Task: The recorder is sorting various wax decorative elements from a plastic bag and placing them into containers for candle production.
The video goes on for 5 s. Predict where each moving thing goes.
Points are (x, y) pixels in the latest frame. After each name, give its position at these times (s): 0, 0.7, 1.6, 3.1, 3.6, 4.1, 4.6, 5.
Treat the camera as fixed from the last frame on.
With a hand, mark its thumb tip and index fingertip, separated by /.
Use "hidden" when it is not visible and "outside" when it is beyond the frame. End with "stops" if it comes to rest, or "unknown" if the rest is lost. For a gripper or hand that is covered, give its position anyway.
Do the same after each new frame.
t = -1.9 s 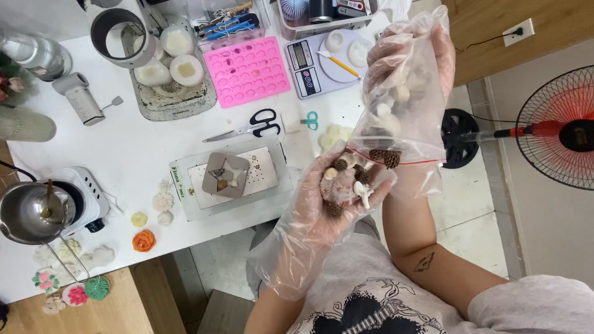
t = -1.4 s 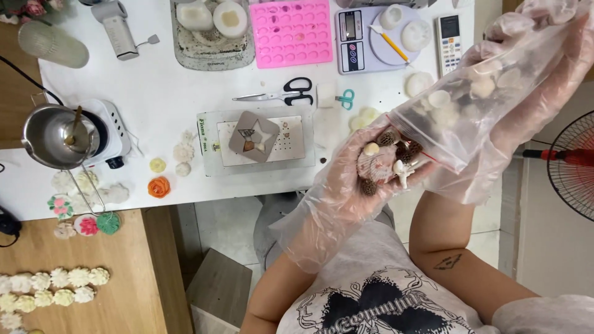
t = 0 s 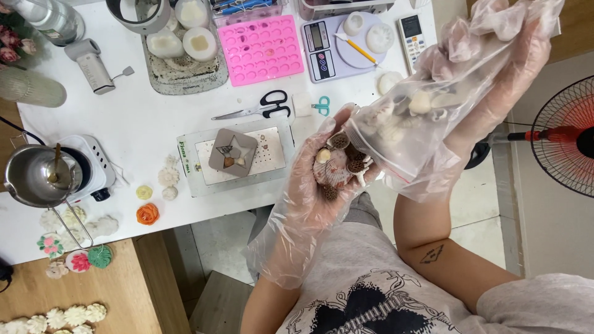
clear zip bag of shells: (418, 116) (437, 113) (396, 102) (392, 115) (392, 119) (397, 110) (336, 130) (302, 67)
handful of small shells and pine cones: (340, 163) (339, 177) (290, 184) (306, 165) (300, 144) (308, 130) hidden hidden
large purple-pink shell: (330, 170) (332, 184) (286, 192) hidden hidden (291, 139) hidden hidden
left hand: (324, 130)/(351, 109) (324, 146)/(346, 132) (270, 163)/(280, 148) (290, 161)/(293, 155) (282, 155)/(287, 149) (314, 150)/(316, 149) (302, 99)/(320, 79) (235, 83)/(259, 42)
right hand: (531, 46)/(513, 27) (471, 9)/(459, 30) (388, 69)/(372, 76) (377, 84)/(369, 96) (376, 89)/(367, 100) (388, 84)/(375, 85) (336, 58)/(333, 53) (354, 123)/(364, 98)

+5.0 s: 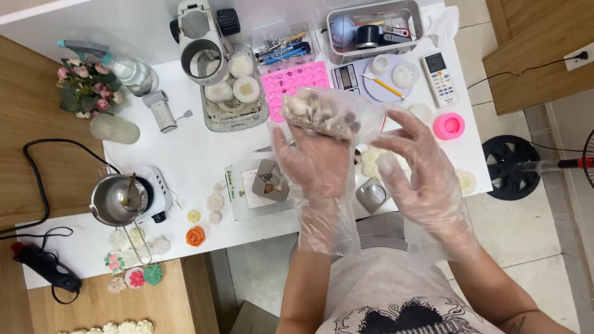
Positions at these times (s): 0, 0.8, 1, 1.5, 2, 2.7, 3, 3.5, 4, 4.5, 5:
clear zip bag of shells: (329, 114) (371, 79) (367, 82) (359, 88) (358, 92) (371, 97) (376, 96) (376, 104) (376, 104) (374, 103) (369, 107)
left hand: (275, 129)/(294, 97) (333, 109)/(301, 75) (306, 93)/(280, 56) (273, 98)/(274, 35) (274, 100)/(277, 39) (332, 133)/(284, 46) (343, 118)/(290, 46) (341, 125)/(299, 66) (288, 118)/(313, 43) (296, 104)/(316, 43) (293, 110)/(311, 44)
right hand: (373, 159)/(380, 139) (441, 58)/(432, 72) (438, 67)/(426, 80) (457, 108)/(430, 88) (447, 101)/(427, 80) (450, 109)/(436, 88) (417, 112)/(419, 84) (398, 130)/(416, 92) (388, 128)/(406, 93) (390, 131)/(407, 92) (384, 136)/(401, 99)

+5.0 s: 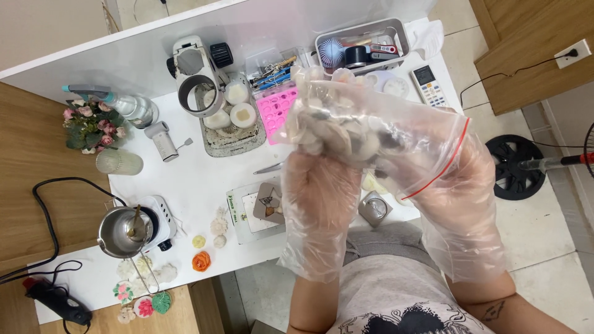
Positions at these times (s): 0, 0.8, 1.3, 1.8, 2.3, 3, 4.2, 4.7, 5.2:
clear zip bag of shells: (371, 133) (360, 135) (365, 143) (357, 139) (363, 142) (372, 141) (372, 130) (362, 144) (359, 147)
left hand: (299, 144)/(311, 78) (296, 131)/(309, 72) (298, 141)/(305, 78) (305, 135)/(322, 78) (300, 127)/(326, 69) (305, 132)/(326, 73) (315, 137)/(324, 76) (316, 142)/(320, 86) (313, 142)/(323, 95)
right hand: (388, 158)/(401, 122) (355, 169)/(346, 156) (365, 178)/(407, 123) (360, 170)/(367, 137) (360, 187)/(372, 173) (357, 184)/(395, 161) (389, 148)/(394, 141) (357, 182)/(381, 146) (359, 191)/(378, 148)

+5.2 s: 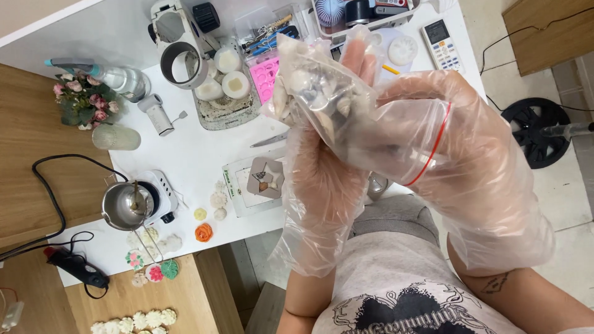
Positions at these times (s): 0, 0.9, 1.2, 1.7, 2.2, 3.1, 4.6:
clear zip bag of shells: (357, 113) (368, 115) (363, 113) (370, 113) (359, 101) (337, 101) (194, 214)
small white shell: hidden hidden hidden hidden hidden (402, 137) (261, 158)
left hand: (303, 108)/(318, 50) (288, 107)/(311, 51) (288, 104)/(302, 44) (293, 105)/(318, 42) (297, 112)/(323, 72) (290, 97)/(309, 55) (175, 223)/(179, 202)
right hand: (356, 164)/(380, 114) (386, 166)/(394, 125) (383, 168)/(383, 113) (381, 145)/(404, 96) (359, 130)/(357, 114) (352, 142)/(332, 117) (267, 161)/(265, 156)

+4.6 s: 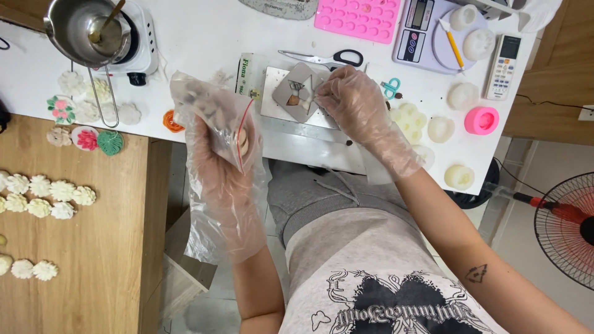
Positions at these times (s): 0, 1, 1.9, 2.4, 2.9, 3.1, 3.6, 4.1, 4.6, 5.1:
clear zip bag of shells: (219, 119) (236, 128) (366, 182) (369, 187) (364, 186) (362, 185) (363, 185) (358, 187) (351, 181) (347, 162)
left hand: (191, 117)/(206, 93) (212, 126)/(228, 107) (348, 171)/(369, 183) (350, 202)/(351, 179) (334, 207)/(344, 191) (339, 209)/(345, 189) (341, 204)/(345, 192) (348, 208)/(345, 199) (341, 210)/(339, 198) (352, 176)/(349, 174)
right hand: (320, 102)/(321, 94) (340, 104)/(343, 91) (399, 200)/(398, 187) (388, 204)/(382, 191) (378, 202)/(371, 193) (378, 201)/(370, 189) (378, 201)/(370, 189) (370, 204)/(362, 194) (364, 199)/(355, 189) (357, 168)/(363, 150)

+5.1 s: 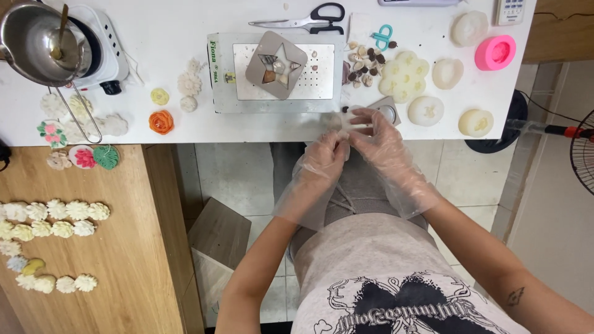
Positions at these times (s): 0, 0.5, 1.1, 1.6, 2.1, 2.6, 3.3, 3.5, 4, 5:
clear zip bag of shells: (338, 130) (339, 134) (346, 134) (344, 133) (337, 136) (329, 142) (326, 136) (327, 140) (327, 137) (338, 134)
large purple-pink shell: (346, 71) (346, 71) (346, 71) (346, 71) (346, 71) (346, 71) (346, 71) (346, 71) (337, 74) (341, 124)
small dark pine cone: (344, 109) (344, 109) (344, 109) (344, 109) (344, 109) (344, 109) (350, 108) (332, 120) hidden hidden
left hand: (347, 144)/(343, 142) (352, 142)/(339, 137) (355, 146)/(345, 134) (342, 142)/(339, 130) (326, 146)/(317, 133) (324, 147)/(312, 133) (323, 141)/(311, 127) (325, 140)/(313, 125) (323, 142)/(311, 126) (333, 141)/(320, 124)
right hand: (349, 135)/(353, 113) (351, 130)/(345, 121) (357, 130)/(352, 121) (350, 132)/(344, 118) (355, 134)/(360, 133) (350, 123)/(354, 116) (348, 114)/(349, 106) (345, 132)/(344, 118) (331, 90)/(340, 62) (352, 128)/(359, 123)

